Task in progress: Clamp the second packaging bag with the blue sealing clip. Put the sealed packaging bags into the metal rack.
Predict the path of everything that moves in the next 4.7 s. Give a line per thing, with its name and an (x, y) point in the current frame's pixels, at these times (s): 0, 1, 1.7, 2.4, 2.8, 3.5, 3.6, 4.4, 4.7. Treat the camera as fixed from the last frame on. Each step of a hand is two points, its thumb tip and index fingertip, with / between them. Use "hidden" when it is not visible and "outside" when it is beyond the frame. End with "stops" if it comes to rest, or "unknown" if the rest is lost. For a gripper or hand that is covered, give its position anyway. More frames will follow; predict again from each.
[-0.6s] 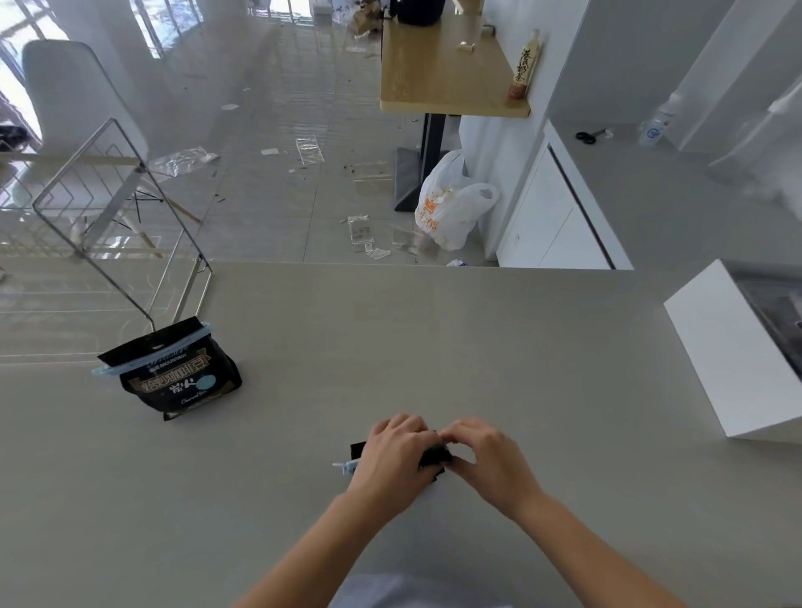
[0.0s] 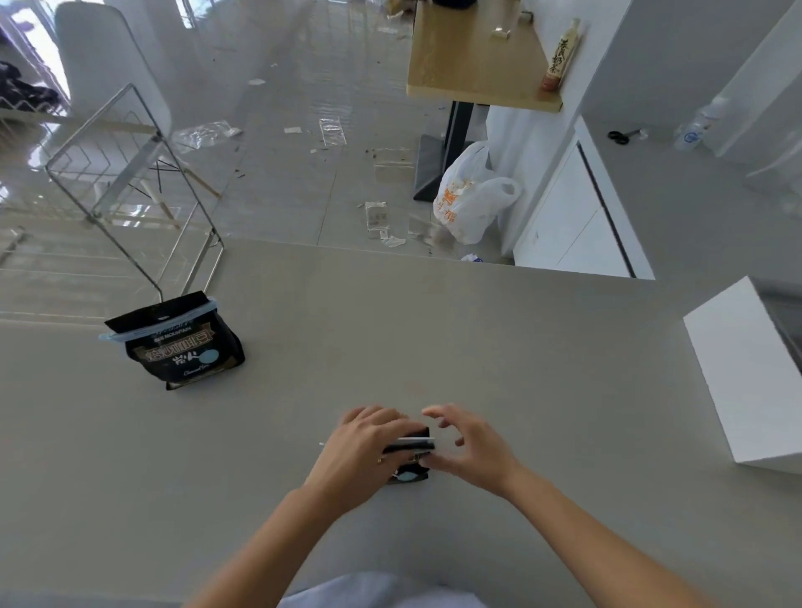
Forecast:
small black coffee bag with blue clip: (403, 456) (295, 437) (141, 409) (129, 410) (107, 437) outside outside outside outside
small black coffee bag with blue clip: (179, 342) (179, 342) (179, 342) (176, 341) (160, 370) outside outside outside (18, 116)
left hand: (415, 444)/(426, 421) (283, 450)/(276, 429) (130, 438)/(127, 402) (112, 426)/(117, 395) (92, 447)/(95, 422) outside outside outside outside
right hand: (419, 455)/(420, 417) (311, 439)/(310, 427) (169, 413)/(167, 385) (184, 351)/(215, 301) (171, 387)/(197, 355) outside outside outside (45, 84)/(61, 73)

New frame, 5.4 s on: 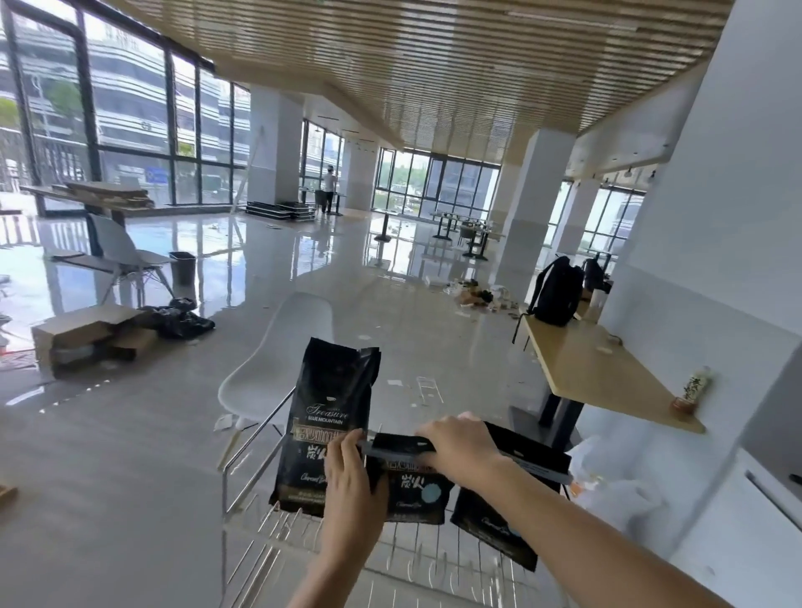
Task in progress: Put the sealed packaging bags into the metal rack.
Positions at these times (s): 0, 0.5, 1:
small black coffee bag with blue clip: (511, 498) (511, 498) (493, 494)
left hand: (380, 479)/(364, 433) (385, 489)/(389, 492) (417, 511)/(431, 497)
right hand: (415, 455)/(424, 444) (431, 442)/(429, 398) (494, 446)/(481, 453)

